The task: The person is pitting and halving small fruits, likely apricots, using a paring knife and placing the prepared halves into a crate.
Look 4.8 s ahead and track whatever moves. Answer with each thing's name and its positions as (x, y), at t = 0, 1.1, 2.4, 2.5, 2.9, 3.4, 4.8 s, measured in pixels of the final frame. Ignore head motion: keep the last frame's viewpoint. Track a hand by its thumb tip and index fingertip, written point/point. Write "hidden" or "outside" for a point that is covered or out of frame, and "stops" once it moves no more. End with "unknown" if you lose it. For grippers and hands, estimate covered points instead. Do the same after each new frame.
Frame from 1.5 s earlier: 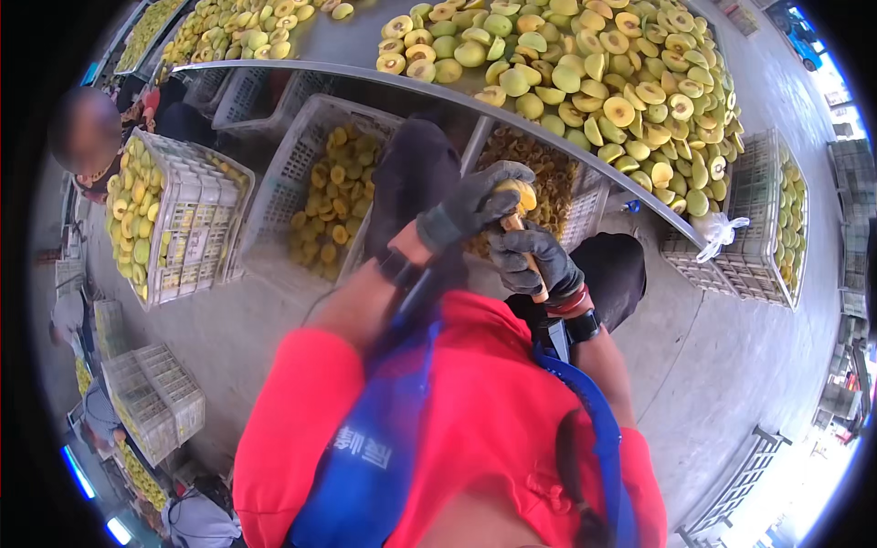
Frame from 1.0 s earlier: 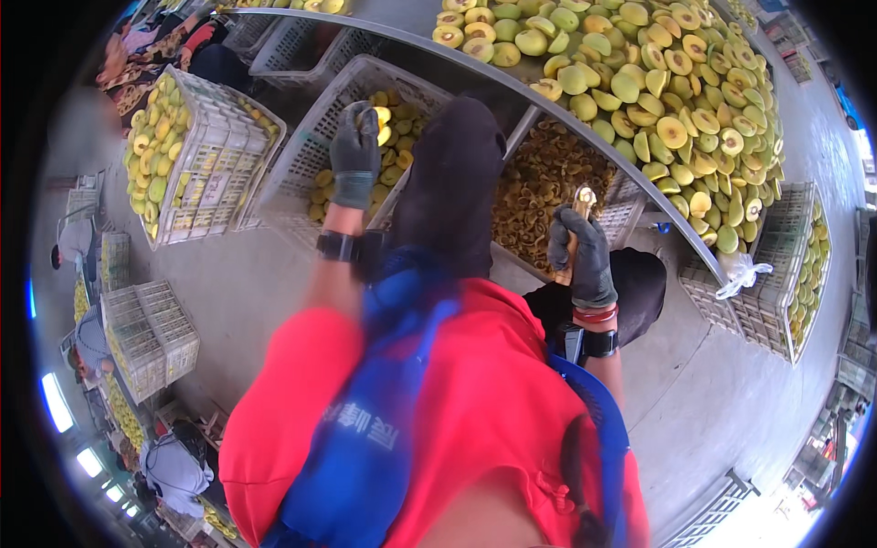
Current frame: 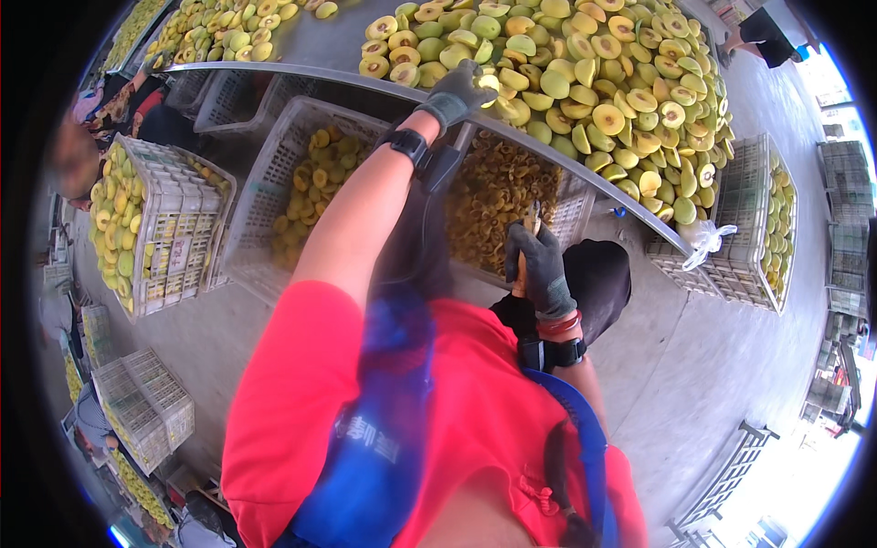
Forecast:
wooden-handled pitting knife: (530, 230) (550, 196) (519, 198) (517, 200) (513, 215) (517, 212) (499, 231)
yellow-green fruit half: (486, 89) (519, 184) (518, 162) (518, 163) (509, 174) (515, 172) (510, 191)
left hand: (488, 99)/(470, 75) (530, 198)/(529, 158) (525, 171)/(528, 141) (526, 173)/(529, 143) (517, 180)/(524, 151) (522, 185)/(529, 149) (511, 200)/(529, 183)
right hand: (519, 229)/(512, 235) (525, 198)/(536, 186) (502, 202)/(511, 189) (499, 209)/(506, 194) (495, 230)/(490, 218) (493, 234)/(489, 217) (485, 248)/(477, 251)

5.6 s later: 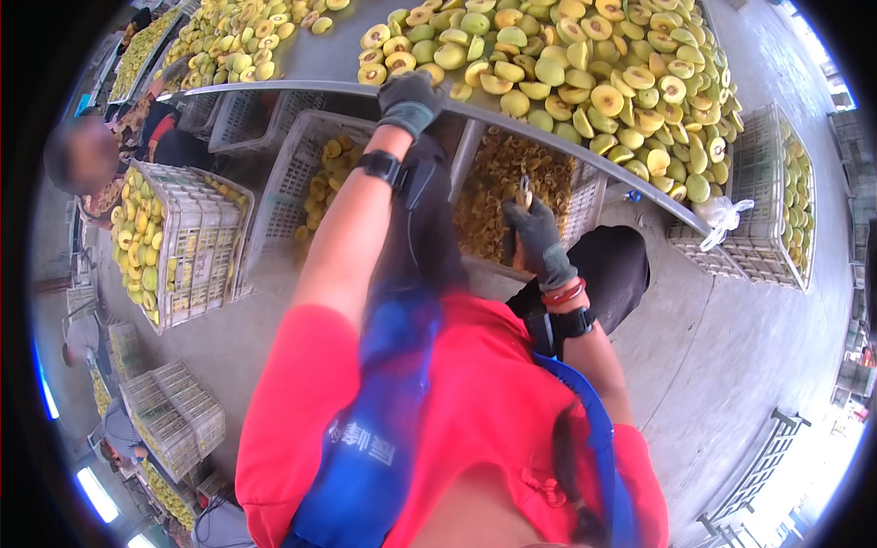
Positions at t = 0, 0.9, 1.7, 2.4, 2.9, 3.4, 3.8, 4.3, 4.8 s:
wooden-handled pitting knife: (523, 200) (512, 200) (499, 214) (511, 219) (519, 218) (514, 229) (511, 227) (524, 175) (526, 189)
pale green fruit half: hidden (498, 167) (500, 184) (405, 142) hidden hidden hidden hidden hidden
yellow fruit half: hidden hidden hidden hidden hidden hidden (478, 76) (505, 141) (507, 156)
left hand: (451, 89)/(427, 85) (505, 173)/(500, 154) (498, 181)/(511, 170) (396, 130)/(405, 124) (382, 86)/(370, 70) (427, 71)/(407, 59) (482, 68)/(482, 67) (506, 132)/(516, 121) (509, 150)/(512, 132)
right hand: (505, 212)/(508, 209) (498, 207)/(503, 207) (487, 229)/(481, 219) (495, 230)/(496, 224) (507, 227)/(514, 225) (505, 238)/(510, 238) (501, 236)/(507, 235) (505, 182)/(509, 179) (508, 194)/(509, 191)

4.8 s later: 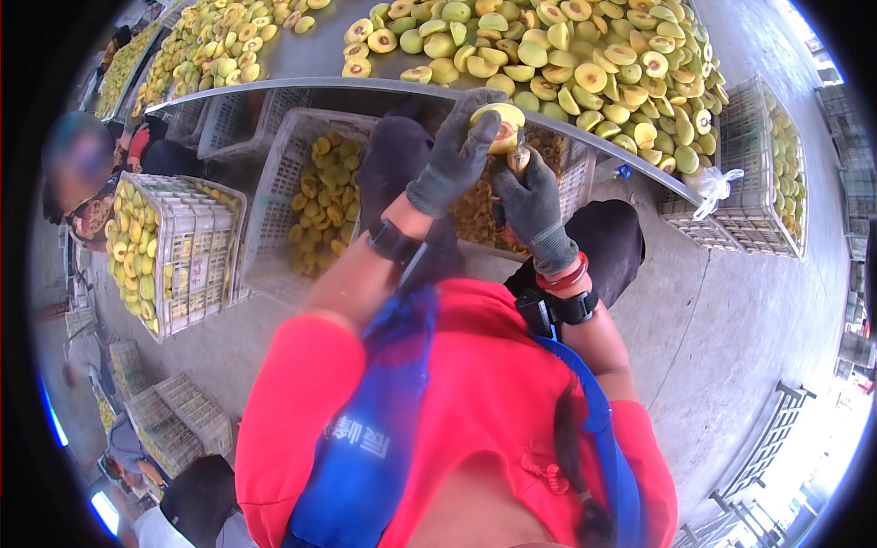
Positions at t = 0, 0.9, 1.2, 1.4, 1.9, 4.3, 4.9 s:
wooden-handled pitting knife: (518, 159) (502, 180) (485, 184) (504, 171) (515, 183) (500, 168) (491, 183)
yellow fruit half: (497, 126) (499, 141) (459, 124) (337, 117) hidden hidden hidden
yellow-green fruit half: (417, 74) (417, 74) (417, 74) (417, 74) (421, 77) (487, 141) (487, 152)
left hand: (499, 118)/(501, 103) (495, 141)/(510, 122) (450, 113)/(464, 99) (329, 108)/(319, 99) (425, 73)/(401, 74) (469, 124)/(496, 113) (462, 117)/(501, 134)
right hand: (501, 164)/(501, 162) (493, 195)/(487, 193) (475, 202)/(470, 204) (485, 191)/(484, 187) (495, 200)/(495, 192) (482, 173)/(492, 156) (469, 189)/(470, 178)

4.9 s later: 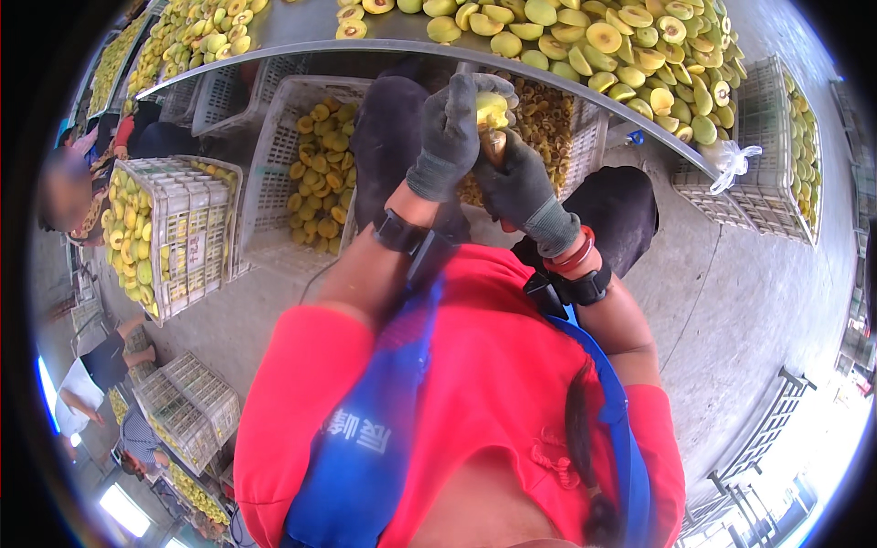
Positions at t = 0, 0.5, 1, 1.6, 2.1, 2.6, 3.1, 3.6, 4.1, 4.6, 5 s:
wooden-handled pitting knife: (495, 144) (489, 150) (484, 154) (480, 159) (484, 158) (490, 170) (473, 154) (534, 119) (552, 129) (537, 117) (526, 124)
yellow-green fruit half: (491, 111) (487, 117) (484, 122) (487, 127) (494, 124) (497, 134) (474, 115) hidden hidden hidden hidden
yellow-green fruit half: hidden hidden hidden hidden hidden hidden hidden hidden hidden (481, 37) (510, 88)
left hand: (461, 71)/(506, 91) (465, 83)/(505, 95) (469, 91)/(503, 101) (482, 99)/(502, 110) (485, 89)/(511, 107) (478, 93)/(519, 119) (442, 64)/(479, 88) (296, 96)/(284, 94) (456, 35)/(439, 23) (471, 57)/(483, 20) (504, 82)/(517, 58)
right hand: (470, 150)/(472, 138) (480, 162)/(462, 160) (468, 155)/(460, 158) (459, 161)/(457, 167) (462, 167)/(461, 171) (474, 186)/(471, 193) (466, 167)/(472, 159) (519, 129)/(530, 129) (540, 133)/(544, 131) (517, 129)/(519, 130) (507, 133)/(509, 129)

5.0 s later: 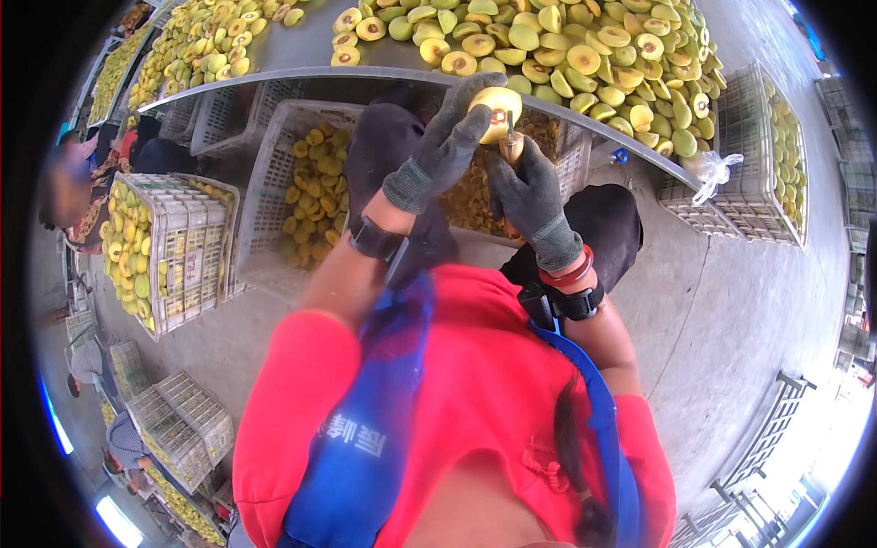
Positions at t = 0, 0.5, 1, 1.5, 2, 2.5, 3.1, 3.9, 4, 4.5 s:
wooden-handled pitting knife: (511, 147) (506, 159) (496, 168) (495, 174) (493, 176) (490, 182) (480, 175) (488, 166) (491, 171) (510, 158)
yellow-green fruit half: (495, 112) (499, 120) (492, 130) (496, 139) (483, 142) (481, 148) (486, 137) hidden hidden hidden
left hand: (489, 107)/(501, 84) (500, 129)/(507, 96) (491, 131)/(504, 112) (491, 136)/(506, 124) (487, 142)/(499, 119) (491, 155)/(500, 126) (471, 129)/(496, 111) (441, 65)/(424, 45) (467, 67)/(449, 49) (476, 60)/(470, 54)
right hand: (494, 156)/(496, 152) (486, 167)/(485, 166) (480, 179)/(477, 181) (486, 194)/(473, 201) (481, 192)/(471, 197) (480, 197)/(469, 204) (474, 191)/(470, 203) (477, 177)/(479, 188) (479, 182)/(482, 193) (488, 168)/(489, 172)

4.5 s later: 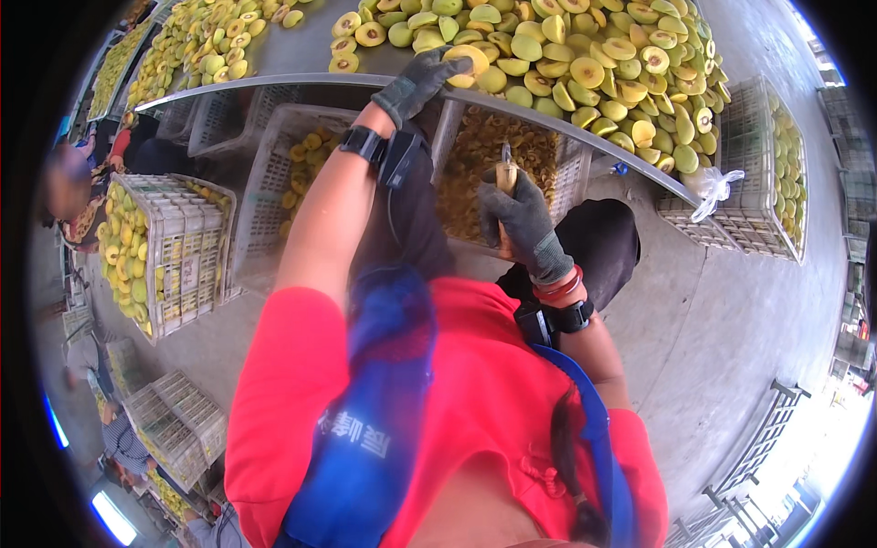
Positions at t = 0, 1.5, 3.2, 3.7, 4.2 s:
wooden-handled pitting knife: (506, 175) (486, 177) (500, 173) (516, 187) (526, 154)
yellow fruit half: (465, 64) (473, 141) (278, 136) hidden hidden
yellow fruit half: (429, 62) (429, 62) (429, 62) (438, 63) (465, 115)
left hand: (473, 70)/(467, 63) (475, 142)/(481, 121) (289, 117)/(269, 113) (448, 69)/(423, 55) (471, 114)/(473, 108)
right hand: (484, 185)/(485, 189) (471, 190)/(472, 191) (482, 183)/(476, 184) (506, 188)/(510, 187) (504, 163)/(514, 153)

